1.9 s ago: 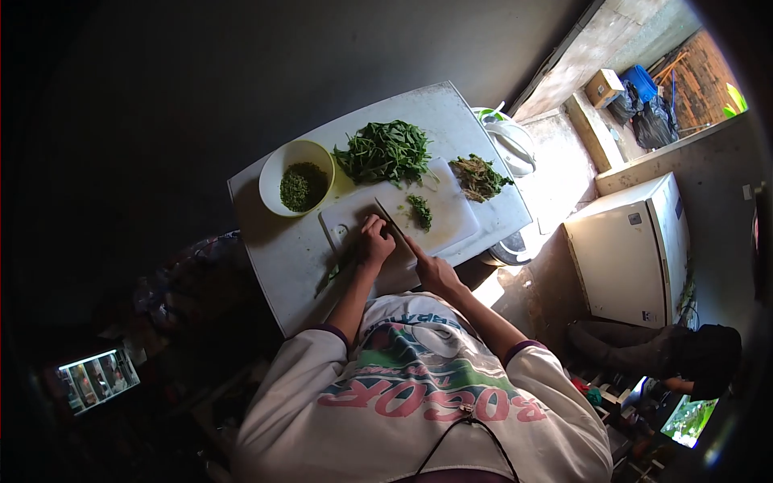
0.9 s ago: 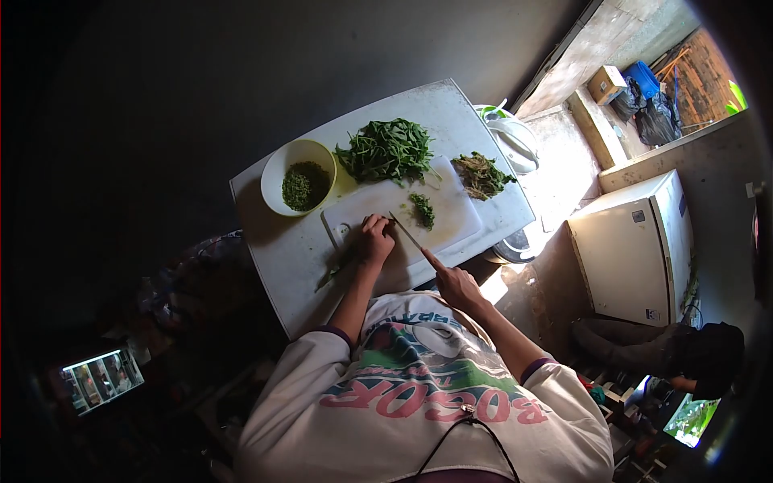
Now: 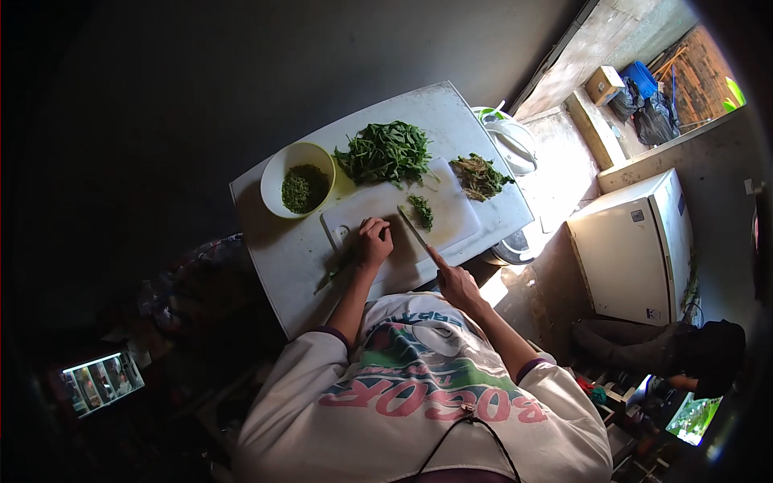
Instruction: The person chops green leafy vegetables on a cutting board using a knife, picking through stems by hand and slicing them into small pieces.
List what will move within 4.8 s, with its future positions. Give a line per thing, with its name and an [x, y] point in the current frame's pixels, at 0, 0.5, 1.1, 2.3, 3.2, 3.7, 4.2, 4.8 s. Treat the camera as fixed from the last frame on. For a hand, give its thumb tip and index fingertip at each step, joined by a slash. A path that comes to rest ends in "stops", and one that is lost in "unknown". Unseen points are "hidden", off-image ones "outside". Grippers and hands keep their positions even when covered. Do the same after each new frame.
kitchen knife: [419, 237] [401, 232] [411, 237] [404, 235] [399, 231] [410, 237] [411, 245] [392, 227]
right hand: [441, 276]/[432, 244] [425, 271]/[416, 240] [436, 278]/[426, 246] [430, 275]/[419, 243] [423, 268]/[413, 237] [436, 275]/[426, 245] [437, 280]/[424, 249] [418, 261]/[407, 232]

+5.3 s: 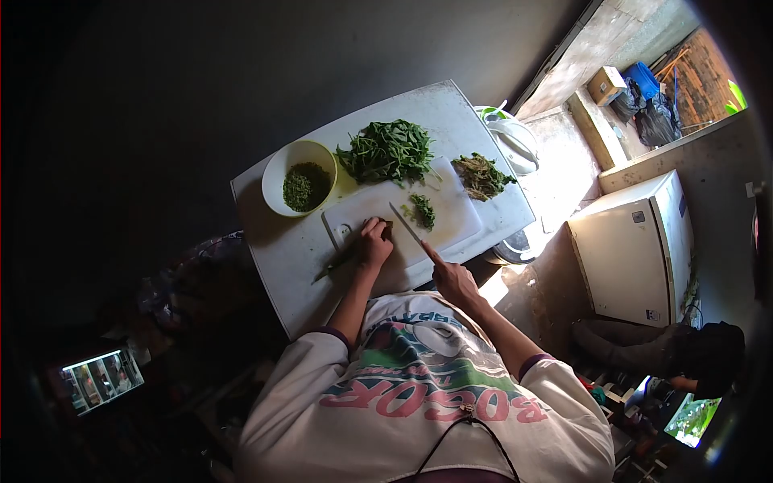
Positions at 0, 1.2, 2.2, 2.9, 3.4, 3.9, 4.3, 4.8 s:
kitchen knife: [414, 234] [417, 236] [404, 235] [412, 245] [397, 229] [420, 236] [412, 243] [398, 228]
right hand: [438, 273]/[428, 240] [438, 275]/[430, 242] [432, 274]/[420, 242] [439, 281]/[424, 248] [421, 264]/[411, 234] [441, 275]/[432, 240] [439, 283]/[424, 250] [423, 268]/[413, 236]

